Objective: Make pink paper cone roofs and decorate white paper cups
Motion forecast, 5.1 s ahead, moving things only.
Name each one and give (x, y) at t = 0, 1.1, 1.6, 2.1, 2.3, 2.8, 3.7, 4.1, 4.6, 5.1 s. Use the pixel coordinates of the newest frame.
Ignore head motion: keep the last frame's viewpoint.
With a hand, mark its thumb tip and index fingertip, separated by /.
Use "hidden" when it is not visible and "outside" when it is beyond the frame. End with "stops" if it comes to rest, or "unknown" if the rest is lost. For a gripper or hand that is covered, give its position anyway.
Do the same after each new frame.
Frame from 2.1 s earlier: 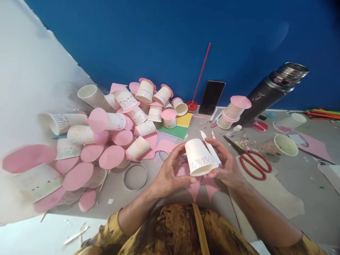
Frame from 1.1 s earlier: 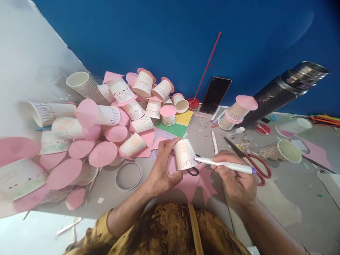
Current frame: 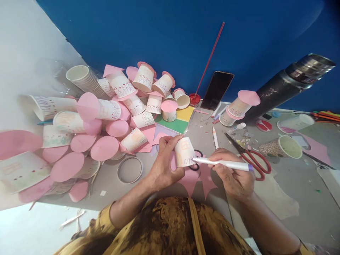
white paper cup with purple zigzag: (185, 152) (184, 153) (184, 153) (186, 152) (183, 148) (180, 144) (174, 144) (175, 145) stops
white marker with purple end: (224, 164) (213, 166) (215, 166) (232, 156) (219, 147) (207, 148) stops
long red paintbrush: (210, 60) (210, 60) (210, 60) (210, 60) (210, 60) (210, 60) (204, 64) (199, 62) (203, 72) (214, 80)
left hand: (179, 169)/(185, 137) (181, 166)/(184, 140) (181, 165)/(185, 141) (180, 163)/(185, 139) (179, 161)/(179, 136) (180, 155)/(170, 134) (175, 154)/(165, 134) (172, 154)/(164, 134) (172, 153)/(164, 135) (177, 159)/(169, 136)
right hand: (215, 164)/(209, 160) (204, 168)/(198, 164) (207, 165)/(201, 163) (222, 155)/(217, 151) (216, 150)/(211, 140) (214, 148)/(210, 137) (201, 74)/(205, 76) (195, 77)/(197, 77) (199, 81)/(196, 84) (203, 90)/(200, 94)

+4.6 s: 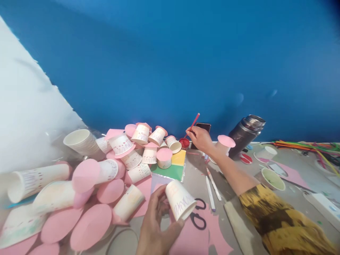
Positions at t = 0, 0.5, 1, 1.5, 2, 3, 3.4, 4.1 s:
white paper cup with purple zigzag: (180, 200) (182, 201) (181, 200) (178, 199) (175, 193) (175, 198) (176, 198) (177, 193)
long red paintbrush: (192, 127) (202, 133) (201, 127) (234, 132) (237, 145) (248, 215) (250, 215) (255, 211)
left hand: (180, 213)/(167, 188) (187, 219)/(173, 189) (184, 213)/(170, 188) (181, 210)/(166, 186) (175, 210)/(164, 182) (185, 208)/(170, 182) (186, 209)/(170, 183) (180, 209)/(167, 181)
right hand: (189, 131)/(187, 133) (194, 138)/(192, 140) (192, 132)/(190, 135) (215, 132)/(214, 136) unknown

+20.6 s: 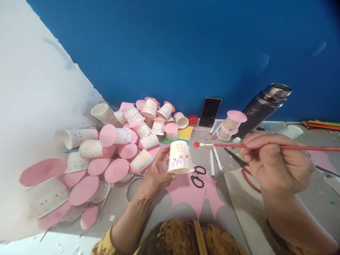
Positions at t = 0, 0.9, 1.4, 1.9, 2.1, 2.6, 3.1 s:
white paper cup with purple zigzag: (180, 157) (177, 155) (178, 157) (179, 163) (176, 164) (175, 160) (194, 171)
long red paintbrush: (267, 147) (250, 152) (244, 151) (230, 79) (202, 93) (198, 93) (198, 93)
left hand: (178, 175)/(173, 145) (178, 167)/(168, 146) (179, 165)/(171, 146) (177, 173)/(170, 151) (175, 173)/(167, 151) (174, 168)/(164, 149) (193, 184)/(186, 152)
right hand: (265, 144)/(250, 146) (248, 149)/(241, 152) (239, 150)/(235, 152) (206, 96)/(206, 102) (196, 101)/(197, 105) (196, 107)/(199, 107) (201, 195)/(195, 146)

